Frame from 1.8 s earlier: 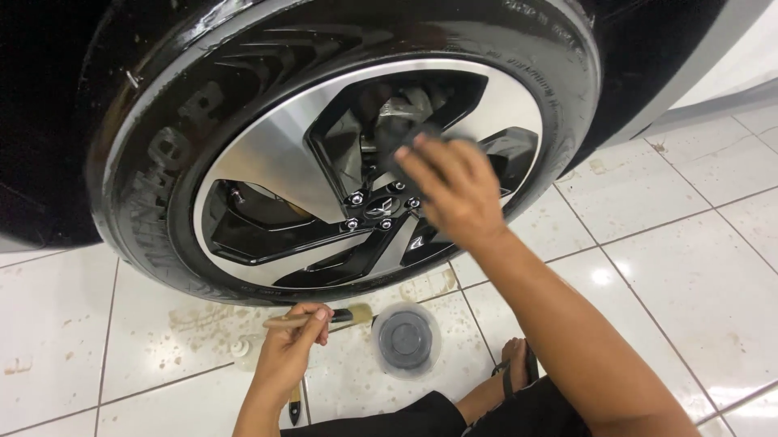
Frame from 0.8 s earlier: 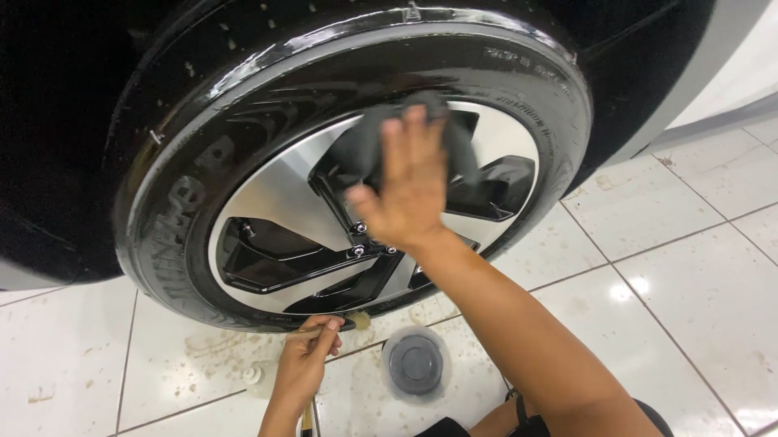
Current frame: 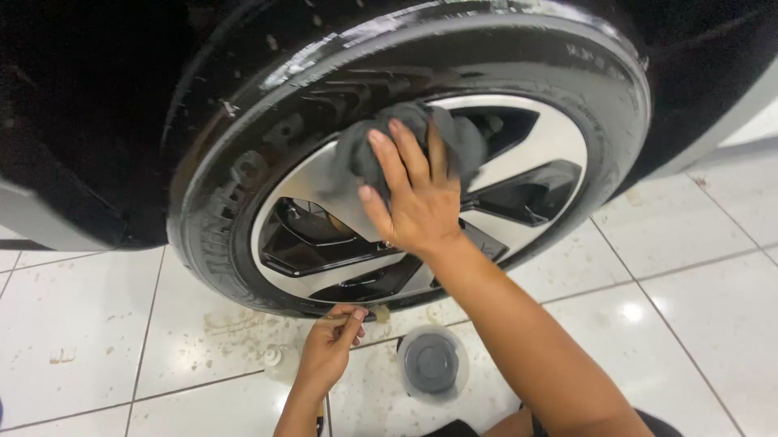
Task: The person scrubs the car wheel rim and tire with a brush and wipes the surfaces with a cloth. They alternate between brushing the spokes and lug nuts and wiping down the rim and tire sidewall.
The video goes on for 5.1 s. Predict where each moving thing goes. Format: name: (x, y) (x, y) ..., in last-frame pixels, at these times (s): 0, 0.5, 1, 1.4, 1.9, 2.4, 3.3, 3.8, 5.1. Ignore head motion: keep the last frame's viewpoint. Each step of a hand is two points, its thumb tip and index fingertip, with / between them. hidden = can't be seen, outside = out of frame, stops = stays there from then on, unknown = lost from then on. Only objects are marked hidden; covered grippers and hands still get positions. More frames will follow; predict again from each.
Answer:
dark gray cloth: (404, 148) (384, 154) (345, 175) (336, 182) (372, 188) (384, 165) (353, 166) (315, 204) (474, 133)
right hand: (363, 185)/(375, 136) (357, 189)/(357, 139) (323, 217)/(303, 178) (381, 186)/(353, 167) (368, 162)/(375, 152) (385, 144)/(382, 137) (337, 156)/(333, 158) (291, 192)/(290, 195) (456, 108)/(466, 118)

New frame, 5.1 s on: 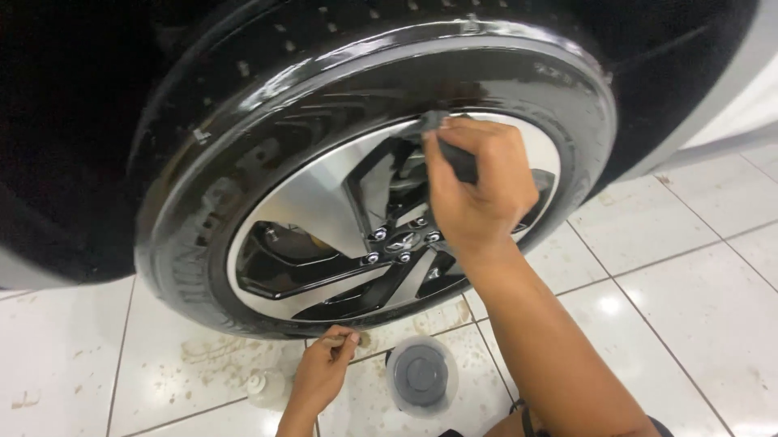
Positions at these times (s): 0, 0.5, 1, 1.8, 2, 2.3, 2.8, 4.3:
dark gray cloth: (452, 151) (488, 152) (451, 158) (542, 171) (512, 171) (520, 155) (541, 163) (539, 176)
right hand: (434, 126)/(444, 136) (475, 119)/(486, 133) (446, 124)/(460, 130) (544, 150)/(551, 153) (530, 141)/(538, 134) (533, 146)/(536, 134) (538, 140)/(541, 139) (537, 161)/(539, 159)

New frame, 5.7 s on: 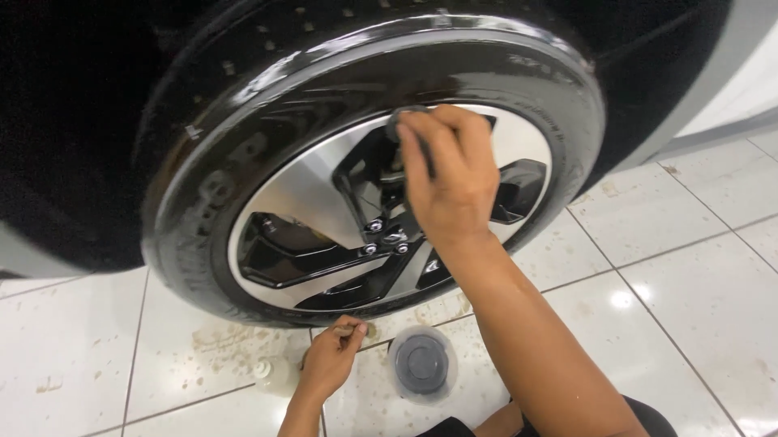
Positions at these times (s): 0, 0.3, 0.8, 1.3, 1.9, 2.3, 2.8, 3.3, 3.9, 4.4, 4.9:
dark gray cloth: (413, 136) (342, 167) (319, 208) (284, 265) (290, 277) (293, 290) (276, 282) (289, 286) (379, 291) (381, 249) (405, 208)
wooden-handled round detailing brush: (351, 330) (353, 329) (356, 332) (359, 335) (362, 338) (365, 340) hidden hidden (370, 345) (367, 347) (362, 338)
left hand: (362, 324)/(366, 333) (364, 323)/(369, 334) (361, 323)/(369, 336) (359, 330)/(356, 358) (372, 335)/(371, 355) (372, 342)/(373, 356) (377, 343)/(373, 362) (375, 346)/(372, 365) (375, 348)/(378, 357) (377, 344)/(374, 359) (374, 337)/(376, 348)
right hand: (408, 126)/(409, 112) (306, 171)/(304, 162) (249, 224)/(252, 230) (242, 290)/(250, 294) (256, 303)/(270, 310) (278, 278)/(291, 286) (271, 280)/(273, 288) (284, 287)/(281, 289) (373, 266)/(373, 260) (382, 240)/(383, 233) (390, 205)/(398, 209)

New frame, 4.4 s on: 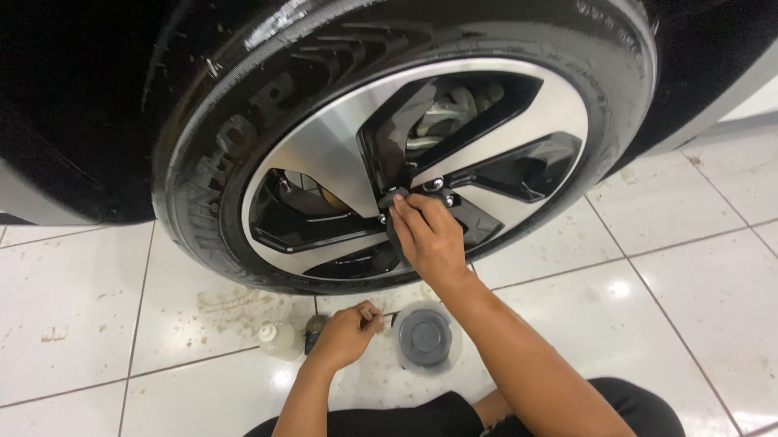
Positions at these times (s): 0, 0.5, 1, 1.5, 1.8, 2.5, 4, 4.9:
dark gray cloth: (394, 218) (424, 177) (446, 198) (451, 194) (514, 173) (548, 177) (516, 217) (475, 214)
left hand: (382, 315)/(378, 330) (379, 307)/(380, 318) stops
right hand: (395, 210)/(397, 202) (407, 172)/(416, 177) (454, 151)/(449, 174) (456, 183)/(465, 181) (535, 150)/(536, 156) (580, 147)/(582, 151) (531, 196)/(534, 191) (486, 196)/(483, 175)

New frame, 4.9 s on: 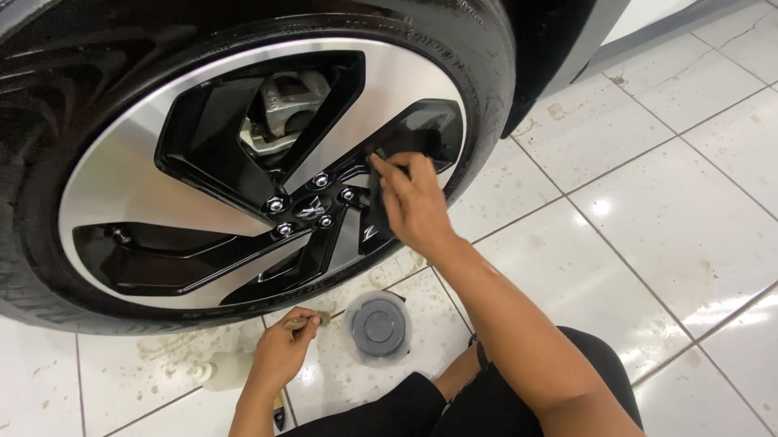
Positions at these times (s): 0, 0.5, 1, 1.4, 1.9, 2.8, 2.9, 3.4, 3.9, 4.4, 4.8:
dark gray cloth: (379, 200) (377, 191) (366, 197) (365, 192) (369, 211) (363, 199) (366, 190) (384, 195) (434, 151) (415, 151) (435, 137)
left hand: (315, 316)/(320, 323) (313, 317)/(319, 322) (313, 317)/(318, 324) (312, 318)/(317, 327) (312, 318)/(317, 326) (314, 318)/(318, 325) (311, 318)/(317, 325) (312, 319)/(317, 326) (310, 317)/(315, 325) (311, 318)/(316, 326) (299, 310)/(310, 312)
right hand: (386, 178)/(377, 157) (374, 179)/(375, 166) (375, 177)/(361, 168) (358, 188)/(348, 172) (375, 191)/(382, 191) (367, 198)/(364, 192) (371, 181)/(376, 171) (403, 180)/(396, 163) (456, 130)/(459, 135) (436, 132)/(446, 122) (459, 120)/(466, 110)

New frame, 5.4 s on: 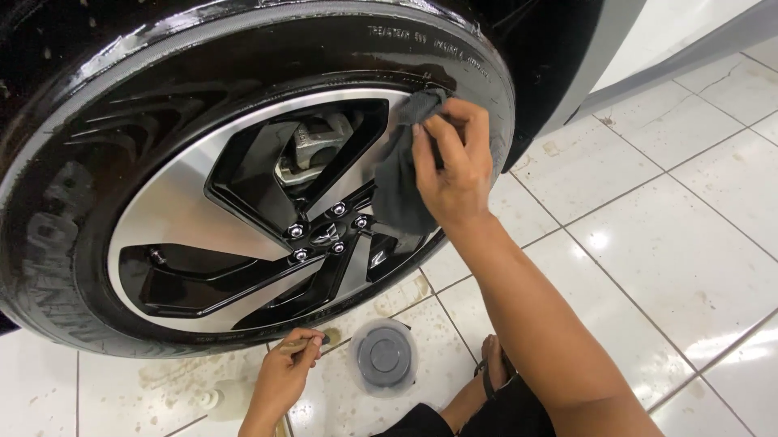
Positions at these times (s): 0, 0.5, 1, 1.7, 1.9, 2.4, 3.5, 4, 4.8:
dark gray cloth: (404, 170) (388, 172) (334, 219) (364, 203) (380, 192) (349, 235) (405, 185) (375, 176) (347, 198)
right hand: (422, 124)/(429, 121) (390, 151)/(387, 130) (345, 201)/(316, 183) (370, 190)/(375, 184) (400, 167)/(415, 159) (363, 217)/(366, 207) (410, 170)/(416, 142) (399, 156)/(386, 132) (352, 174)/(345, 156)

